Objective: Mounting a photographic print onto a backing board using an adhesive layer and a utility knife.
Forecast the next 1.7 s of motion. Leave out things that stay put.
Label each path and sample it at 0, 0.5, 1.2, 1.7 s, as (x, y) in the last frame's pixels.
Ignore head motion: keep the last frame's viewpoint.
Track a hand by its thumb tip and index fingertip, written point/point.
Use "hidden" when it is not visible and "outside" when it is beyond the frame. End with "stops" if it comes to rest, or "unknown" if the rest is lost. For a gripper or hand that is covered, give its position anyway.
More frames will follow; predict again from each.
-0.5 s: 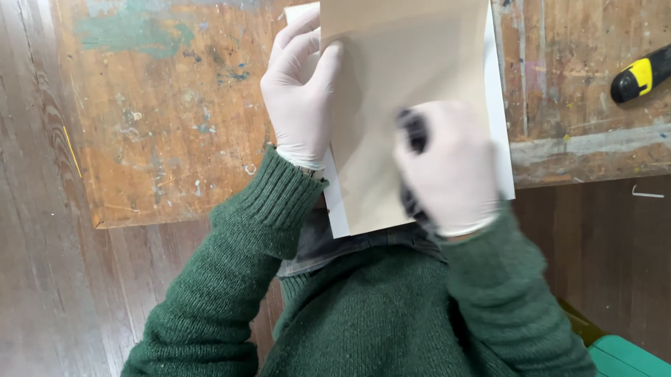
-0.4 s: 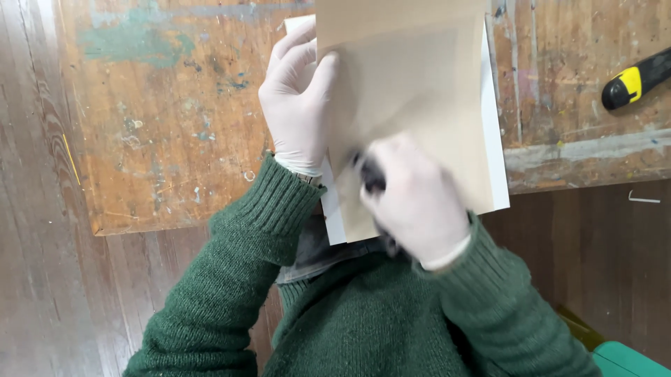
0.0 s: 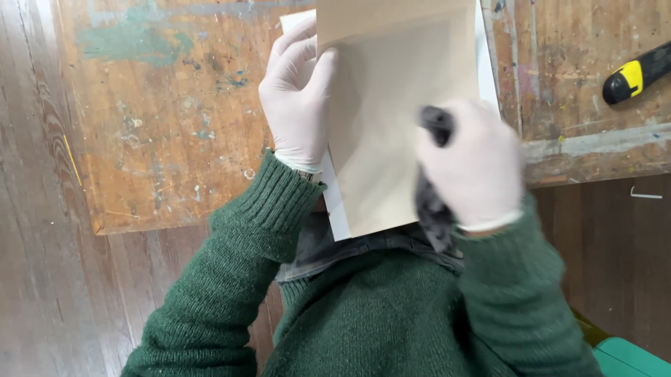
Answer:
dark grey cloth: (434, 173) (464, 181) (461, 169) (470, 181)
right hand: (425, 124)/(439, 115) (458, 139)/(478, 128) (455, 115)/(474, 111) (446, 151)/(459, 135)

